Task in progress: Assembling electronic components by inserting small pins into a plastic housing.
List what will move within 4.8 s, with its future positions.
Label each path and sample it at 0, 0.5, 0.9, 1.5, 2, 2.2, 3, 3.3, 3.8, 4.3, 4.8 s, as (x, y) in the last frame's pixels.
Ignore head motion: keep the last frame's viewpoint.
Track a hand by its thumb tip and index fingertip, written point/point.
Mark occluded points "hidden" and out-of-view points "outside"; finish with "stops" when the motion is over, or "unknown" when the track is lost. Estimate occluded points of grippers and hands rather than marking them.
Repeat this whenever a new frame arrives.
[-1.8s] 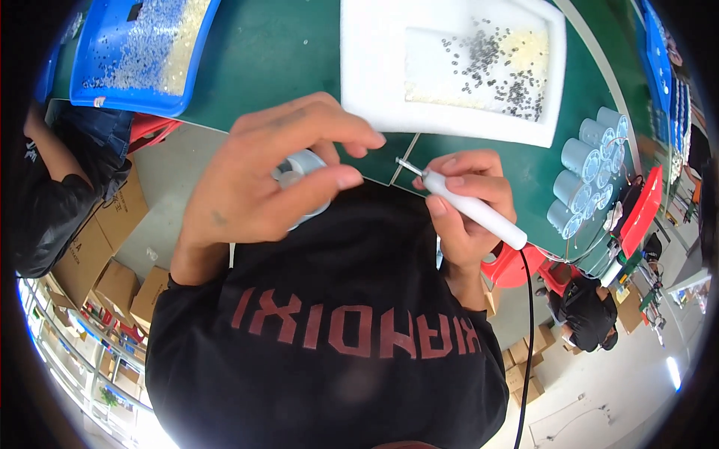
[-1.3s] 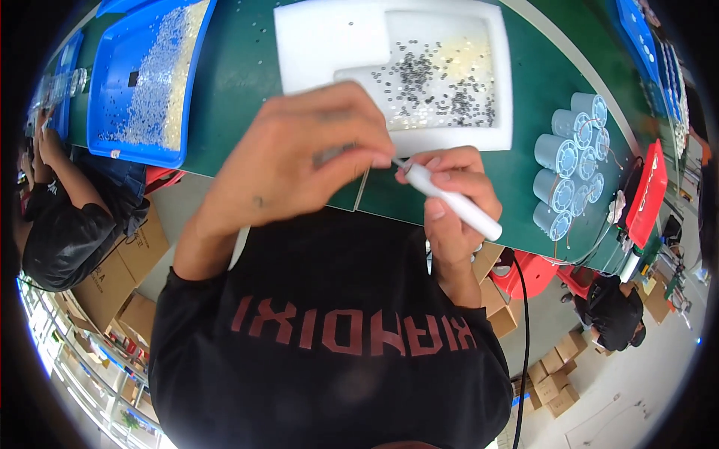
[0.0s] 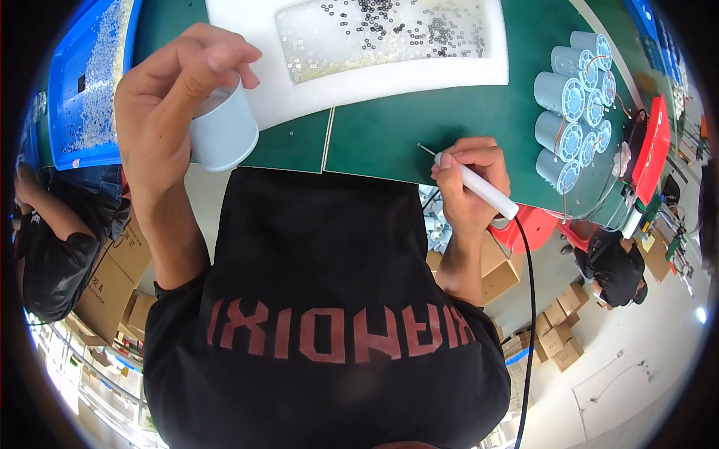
white pen-shaped insertion tool: (476, 185) (504, 163) (484, 159) (460, 73) (434, 66) (437, 46) (413, 83) (391, 76) (345, 78) (385, 136) (346, 94)
light blue fan housing: (221, 127) (269, 188) (337, 158) (185, 143) (144, 85) (155, 65) (258, 17) (279, 26) (259, 19) outside outside
left hand: (215, 55)/(234, 71) (308, 126)/(328, 118) (384, 167)/(405, 129) (166, 48)/(177, 102) (123, 79)/(164, 45) (121, 75)/(157, 32) (206, 29)/(233, 10) (233, 26)/(259, 17) (238, 47)/(231, 18) unknown
right hand: (443, 156)/(457, 158) (498, 149)/(493, 154) (478, 146)/(472, 143) (429, 57)/(455, 51) (394, 53)/(425, 51) (402, 46)/(450, 45) (396, 99)/(410, 54) (379, 94)/(387, 45) (332, 79)/(332, 32) (383, 36)/outside (323, 88)/outside

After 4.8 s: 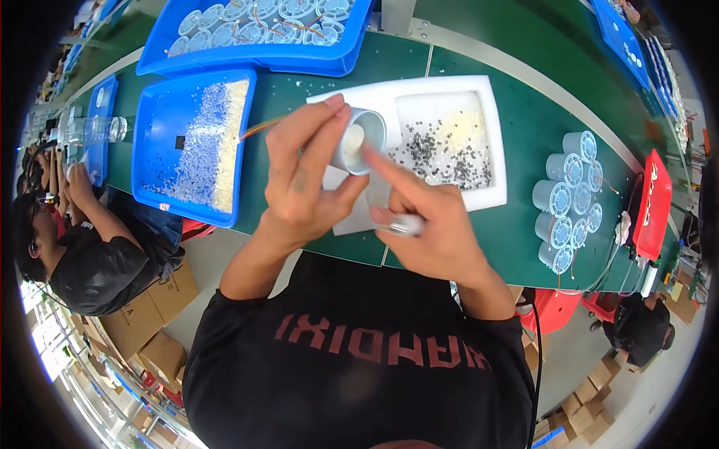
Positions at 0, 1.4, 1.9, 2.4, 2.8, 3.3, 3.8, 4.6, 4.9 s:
white pen-shaped insertion tool: (404, 224) (416, 260) (390, 265) (458, 262) (497, 321) (570, 332) (456, 167) (428, 116) (418, 103)
light blue fan housing: (555, 256) (555, 256) (555, 256) (555, 256) (554, 250) (442, 274) (288, 218) (319, 209) (314, 208)
right hand: (391, 217)/(367, 161) (387, 248)/(397, 240) (366, 249)/(378, 242) (457, 255)/(443, 263) (490, 337)/(492, 323) (576, 336)/(581, 319) (433, 159)/(447, 152) (406, 107)/(416, 107) (390, 109)/(434, 72)

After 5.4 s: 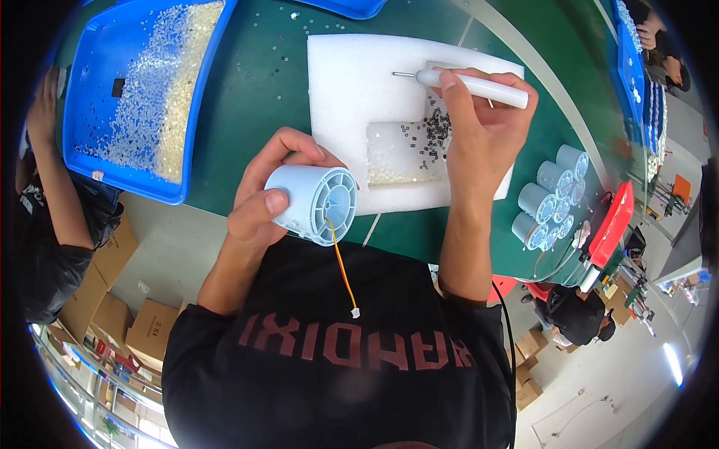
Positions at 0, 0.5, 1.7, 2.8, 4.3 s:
white pen-shaped insertion tool: (470, 85) (436, 111) (390, 184) (404, 193) (501, 177)
light blue fan housing: (312, 203) (300, 135) (336, 134) (384, 101) hidden
light blue fan housing: (537, 203) (537, 203) (537, 203) (537, 203) (372, 99)
left hand: (277, 201)/(317, 153) (260, 150)/(282, 86) (295, 155)/(302, 128) (346, 119)/(320, 32) (385, 125)/(361, 55)
right hand: (449, 79)/(496, 73) (429, 118)/(453, 112) (388, 170)/(372, 164) (394, 204)/(382, 119) (508, 164)/(499, 128)

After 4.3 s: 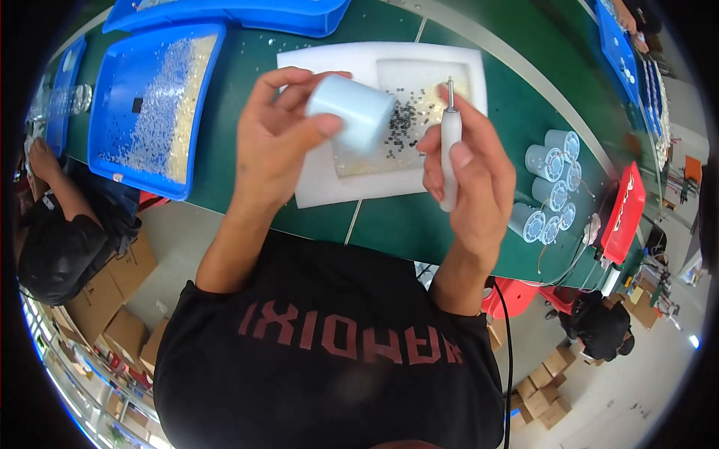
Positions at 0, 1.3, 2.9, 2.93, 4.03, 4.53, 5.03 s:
white pen-shaped insertion tool: (451, 152) (429, 174) (394, 187) (394, 185) (348, 168) (387, 187) (395, 202)
light blue fan housing: (349, 112) (309, 137) (327, 128) (327, 127) (300, 101) (293, 86) (312, 93)
left hand: (332, 119)/(312, 68) (230, 116)/(281, 103) (288, 123)/(317, 119) (289, 123)/(315, 119) (269, 109)/(274, 75) (321, 128)/(280, 48) (319, 122)/(323, 58)
right hand: (453, 136)/(441, 107) (392, 158)/(402, 142) (387, 193)/(394, 163) (387, 192)/(393, 162) (356, 146)/(325, 168) (367, 159)/(355, 107) (354, 195)/(324, 138)

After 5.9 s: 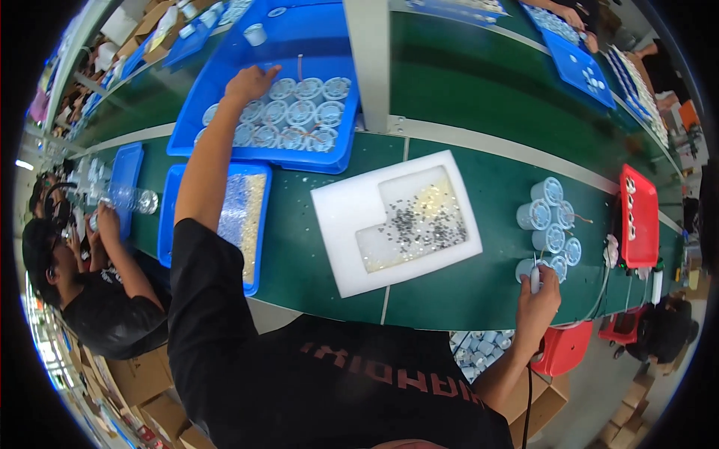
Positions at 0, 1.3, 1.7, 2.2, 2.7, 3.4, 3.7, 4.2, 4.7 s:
white pen-shaped insertion tool: (535, 277) (428, 259) (438, 252) (436, 252) (425, 252) (413, 251) (422, 255) (405, 269) (383, 296)
light blue fan housing: (527, 271) (324, 231) (325, 235) (325, 238) (326, 240) (333, 244) (330, 238) (344, 241) (344, 255)
left hand: (279, 70)/(259, 81) (296, 239)/(311, 223) (292, 240)/(312, 223) (293, 243)/(312, 225) (296, 247)/(313, 227) (298, 247)/(326, 226) (294, 239)/(321, 227) (325, 243)/(332, 234) (335, 266)/(331, 245)
right hand: (526, 277)/(540, 270) (402, 259)/(408, 245) (410, 249)/(418, 242) (405, 250)/(413, 239) (401, 251)/(408, 240) (408, 256)/(417, 243) (418, 260)/(422, 242) (405, 276)/(407, 256) (376, 281)/(374, 277)

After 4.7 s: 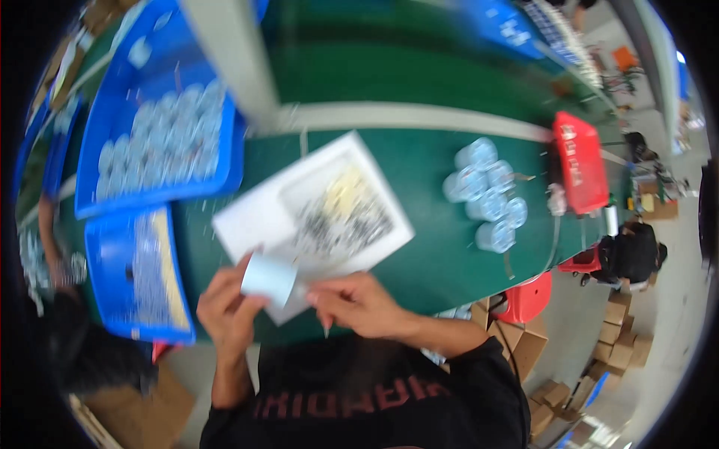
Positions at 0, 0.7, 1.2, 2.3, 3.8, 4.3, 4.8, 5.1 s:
white pen-shaped insertion tool: (324, 314) (303, 275) (288, 301) (298, 295) (329, 310) (496, 224) (523, 259) (362, 267)
light blue fan housing: (270, 280) (216, 256) (246, 257) (263, 269) (261, 277) (114, 111) hidden hidden
light blue fan housing: (494, 236) (494, 236) (494, 236) (494, 236) (494, 236) (487, 205) (479, 236) (292, 281)
left hand: (264, 293)/(253, 271) (227, 287)/(195, 226) (248, 273)/(231, 247) (259, 283)/(248, 262) (271, 285)/(249, 265) (125, 106)/(103, 105) (116, 123)/(115, 109) (307, 330)/(267, 257)
right hand: (312, 301)/(308, 295) (293, 290)/(285, 267) (291, 299)/(257, 257) (290, 303)/(261, 262) (301, 321)/(278, 292) (480, 224)/(500, 207) (487, 250)/(498, 247) (346, 294)/(342, 250)

